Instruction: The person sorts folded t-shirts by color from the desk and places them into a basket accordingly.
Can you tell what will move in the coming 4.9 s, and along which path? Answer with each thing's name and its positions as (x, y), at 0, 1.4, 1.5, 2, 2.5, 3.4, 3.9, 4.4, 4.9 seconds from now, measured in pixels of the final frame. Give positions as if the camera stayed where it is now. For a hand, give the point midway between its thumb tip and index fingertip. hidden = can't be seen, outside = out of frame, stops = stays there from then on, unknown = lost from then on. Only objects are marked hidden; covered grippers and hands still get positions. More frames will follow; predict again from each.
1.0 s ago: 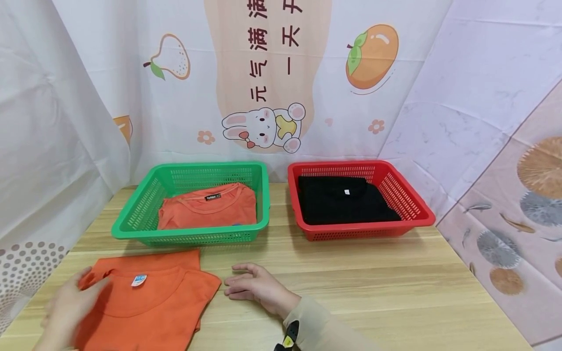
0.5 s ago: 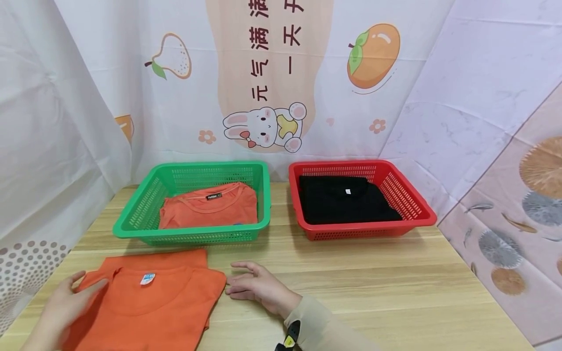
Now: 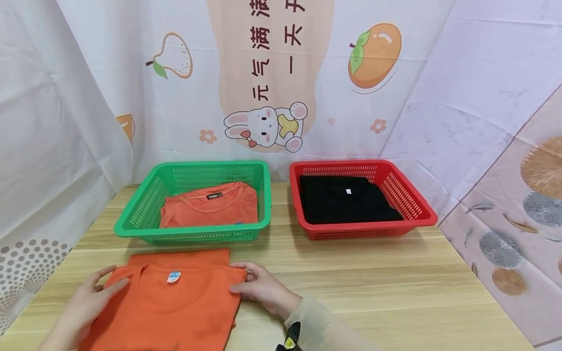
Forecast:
bright orange folded t-shirt with white-blue label: (169, 303) (185, 304) (183, 302) (179, 289) (184, 263) (195, 217) (199, 203) (200, 189) hidden
left hand: (113, 275) (149, 287) (148, 285) (136, 266) (138, 242) (155, 198) (160, 191) (161, 176) unknown
right hand: (225, 280) (226, 287) (226, 286) (231, 272) (239, 245) (242, 198) (244, 182) (243, 174) unknown

